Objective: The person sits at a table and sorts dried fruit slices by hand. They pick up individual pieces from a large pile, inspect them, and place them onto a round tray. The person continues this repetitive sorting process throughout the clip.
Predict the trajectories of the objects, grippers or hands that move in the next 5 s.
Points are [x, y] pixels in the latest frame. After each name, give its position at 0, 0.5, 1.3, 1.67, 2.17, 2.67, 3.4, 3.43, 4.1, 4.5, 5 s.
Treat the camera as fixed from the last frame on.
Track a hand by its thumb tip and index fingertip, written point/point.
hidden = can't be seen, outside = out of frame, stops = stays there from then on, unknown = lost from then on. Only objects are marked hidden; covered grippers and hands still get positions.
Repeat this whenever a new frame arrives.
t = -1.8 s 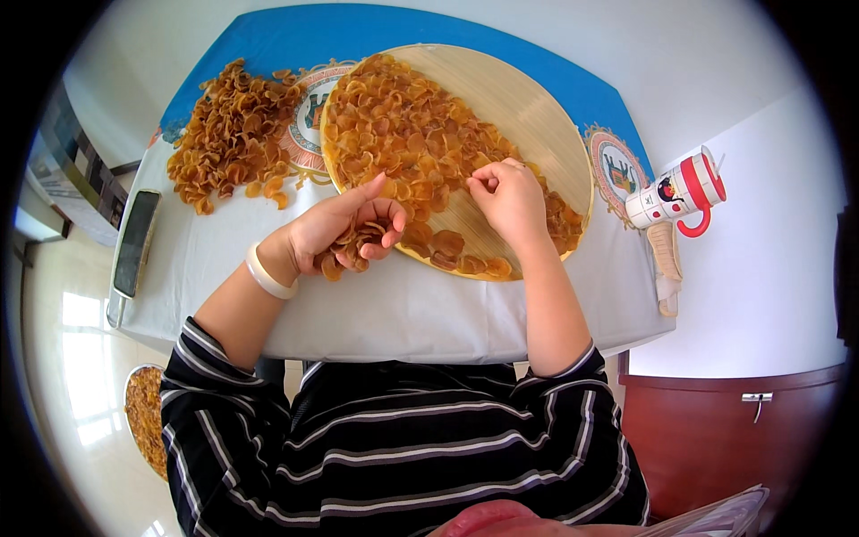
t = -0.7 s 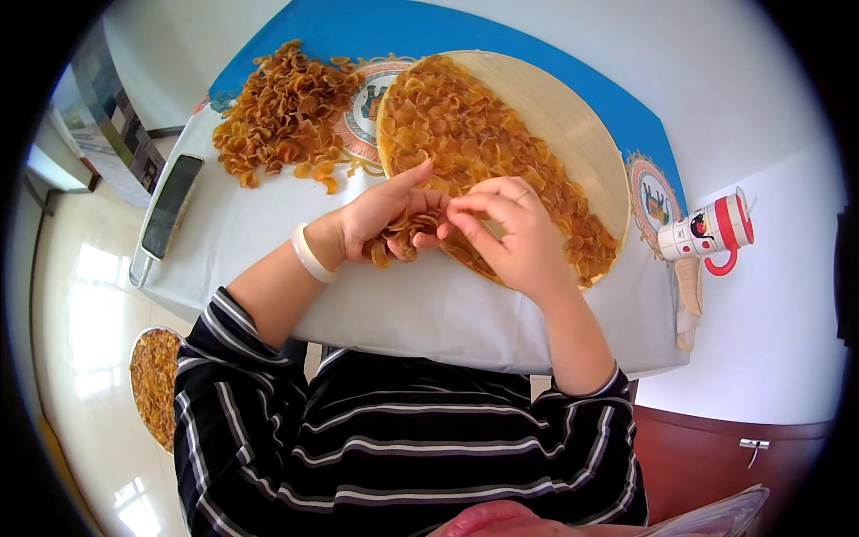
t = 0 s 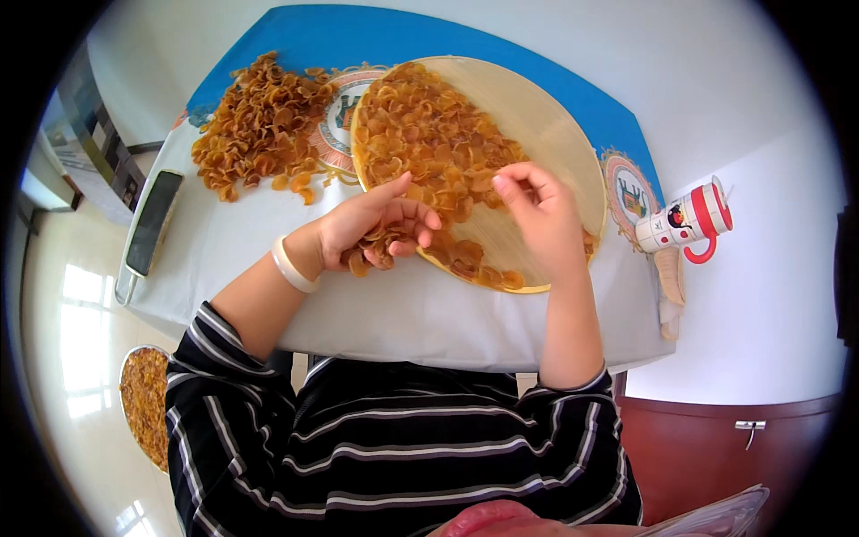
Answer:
handful of dried fruit slices: [377, 246] [374, 245] [374, 247] [375, 247] [375, 246] [375, 235] [382, 207] [383, 206] [377, 197] stops
left hand: [406, 170]/[432, 227] [403, 169]/[426, 227] [403, 172]/[427, 228] [404, 172]/[428, 228] [403, 171]/[426, 228] [388, 159]/[411, 200] [381, 161]/[400, 171] stops
right hand: [497, 182]/[497, 181] [499, 200]/[497, 207] [488, 221]/[494, 215] [488, 220]/[490, 217] [495, 208]/[499, 208] [411, 251]/[406, 224] [390, 213]/[376, 201] [388, 213]/[376, 199] [482, 219]/[481, 214] [477, 224]/[478, 223] [468, 230]/[470, 230]

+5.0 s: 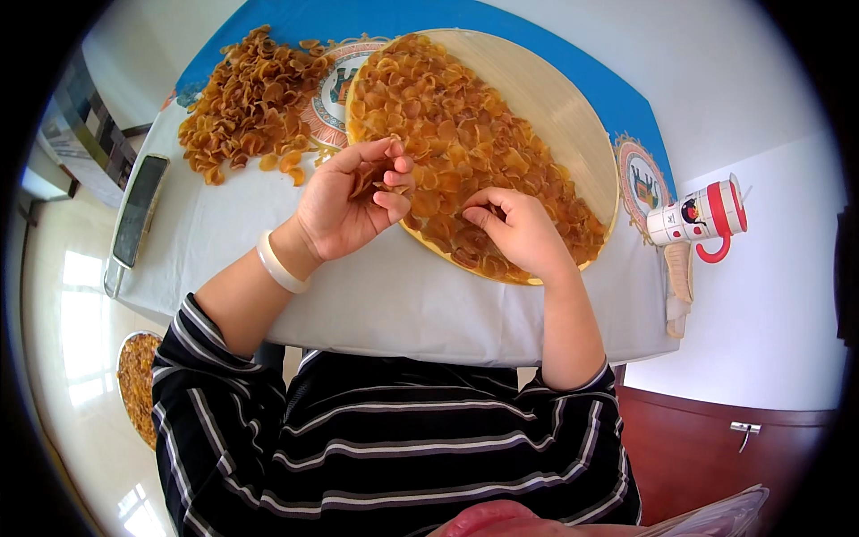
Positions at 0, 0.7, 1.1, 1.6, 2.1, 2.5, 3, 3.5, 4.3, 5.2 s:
right hand: [471, 214]/[473, 214] [496, 215]/[494, 209] [482, 231]/[485, 226] [481, 224]/[485, 221] [486, 224]/[483, 214] [483, 221]/[479, 211] [482, 220]/[474, 212] [479, 220]/[479, 215] [473, 220]/[472, 216] [501, 216]/[496, 186]

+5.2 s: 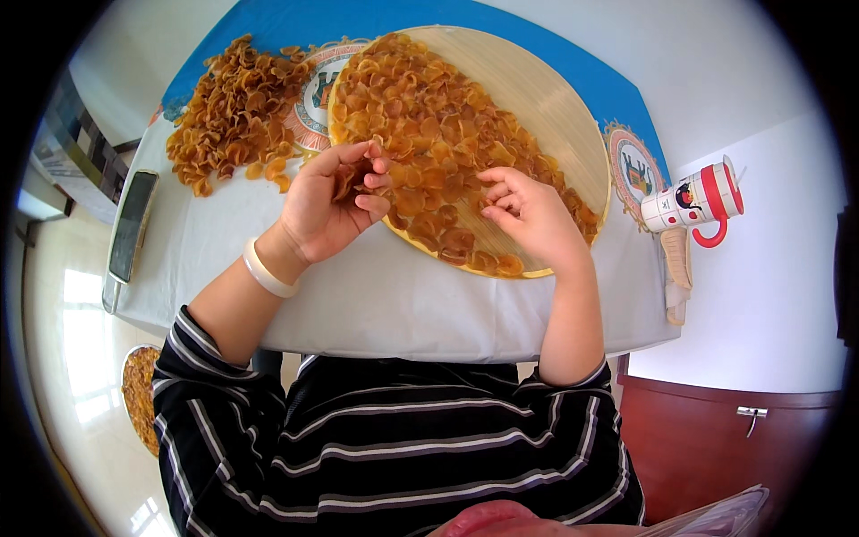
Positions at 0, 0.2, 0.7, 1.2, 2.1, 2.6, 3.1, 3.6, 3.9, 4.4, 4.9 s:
handful of dried fruit slices: [350, 180] [351, 180] [352, 181] [359, 185] [372, 194] [375, 200] [377, 205] [376, 209] [374, 210] [376, 212] [367, 202]
right hand: [490, 211]/[483, 180] [485, 209]/[485, 182] [477, 207]/[485, 183] [479, 212]/[488, 188] [436, 206]/[437, 176] [405, 225]/[406, 213] [411, 198]/[411, 184] [411, 192]/[406, 183] [404, 202]/[405, 196] [429, 151]/[429, 156] [510, 209]/[504, 204]

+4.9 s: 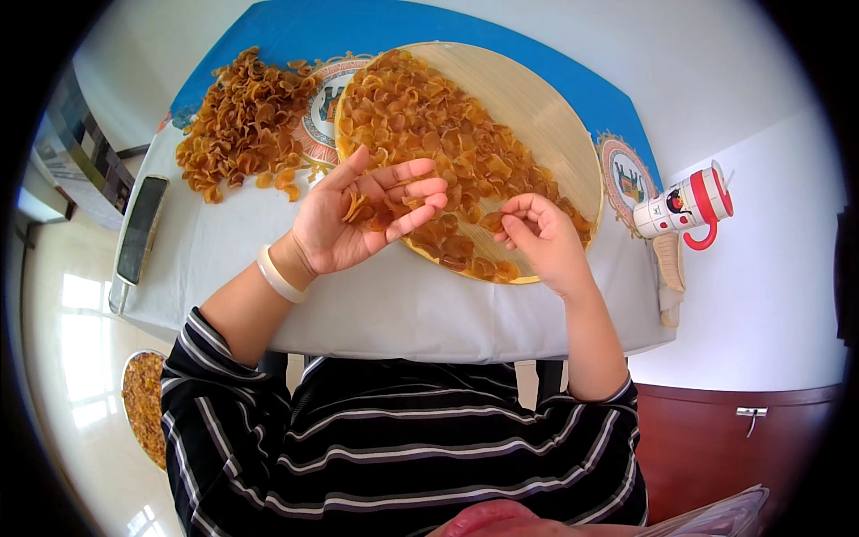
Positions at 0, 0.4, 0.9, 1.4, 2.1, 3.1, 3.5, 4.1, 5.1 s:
right hand: [506, 217]/[500, 213] [488, 228]/[487, 223] [484, 229]/[486, 226] [497, 222]/[496, 218] [479, 212]/[469, 212] [480, 239]/[480, 234] [476, 231]/[480, 227] [473, 224]/[466, 217] [467, 246]/[469, 237]

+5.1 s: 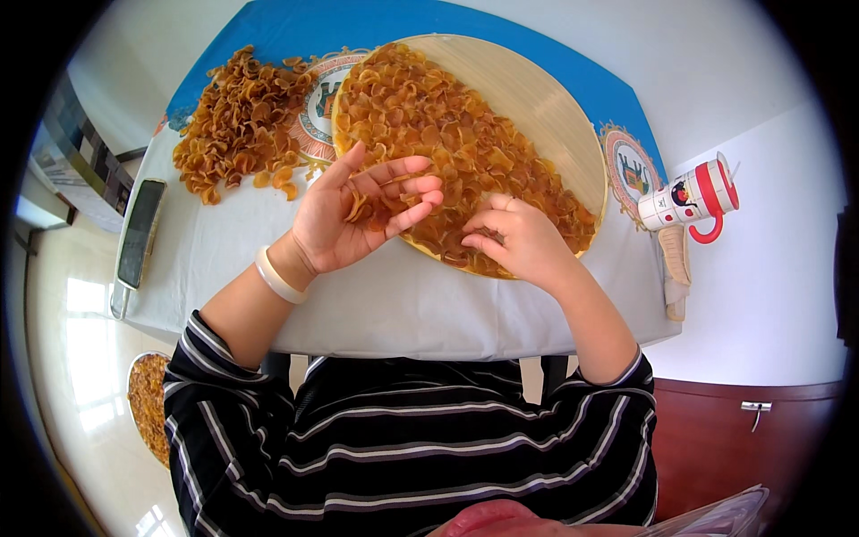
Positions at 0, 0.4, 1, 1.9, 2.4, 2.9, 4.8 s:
dried fruit slice: hidden hidden hidden hidden hidden [526, 176] [498, 205]
right hand: [470, 242]/[472, 232] [478, 226]/[475, 218] [470, 218]/[467, 209] [487, 200]/[479, 186] [428, 215]/[424, 204] [532, 173]/[529, 176] [503, 206]/[511, 207]

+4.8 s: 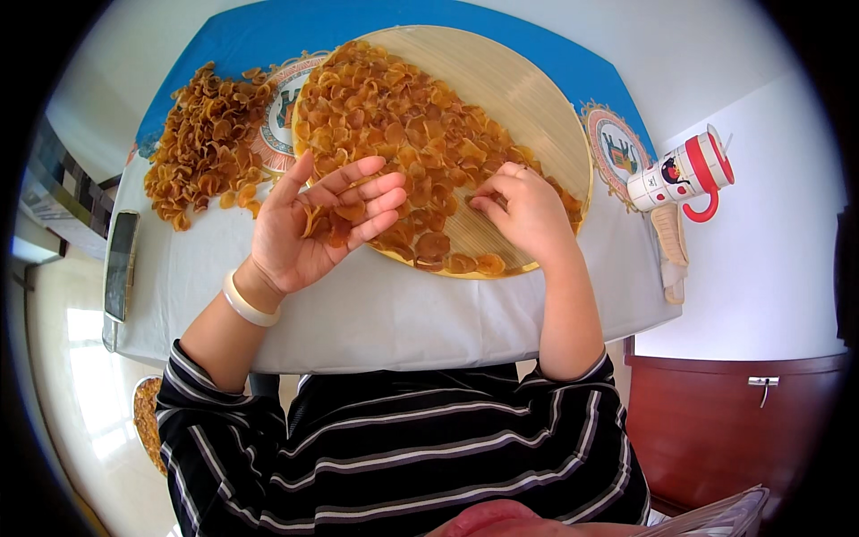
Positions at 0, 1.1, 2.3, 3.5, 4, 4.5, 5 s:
handful of dried fruit slices: hidden [332, 220] [325, 215] [420, 295] [425, 285] [416, 289] [413, 298]
right hand: [480, 201]/[489, 201] [477, 202]/[475, 194] [493, 187]/[498, 182] [468, 275]/[479, 195] [472, 253]/[454, 235] [429, 271]/[425, 260] [424, 281]/[418, 269]

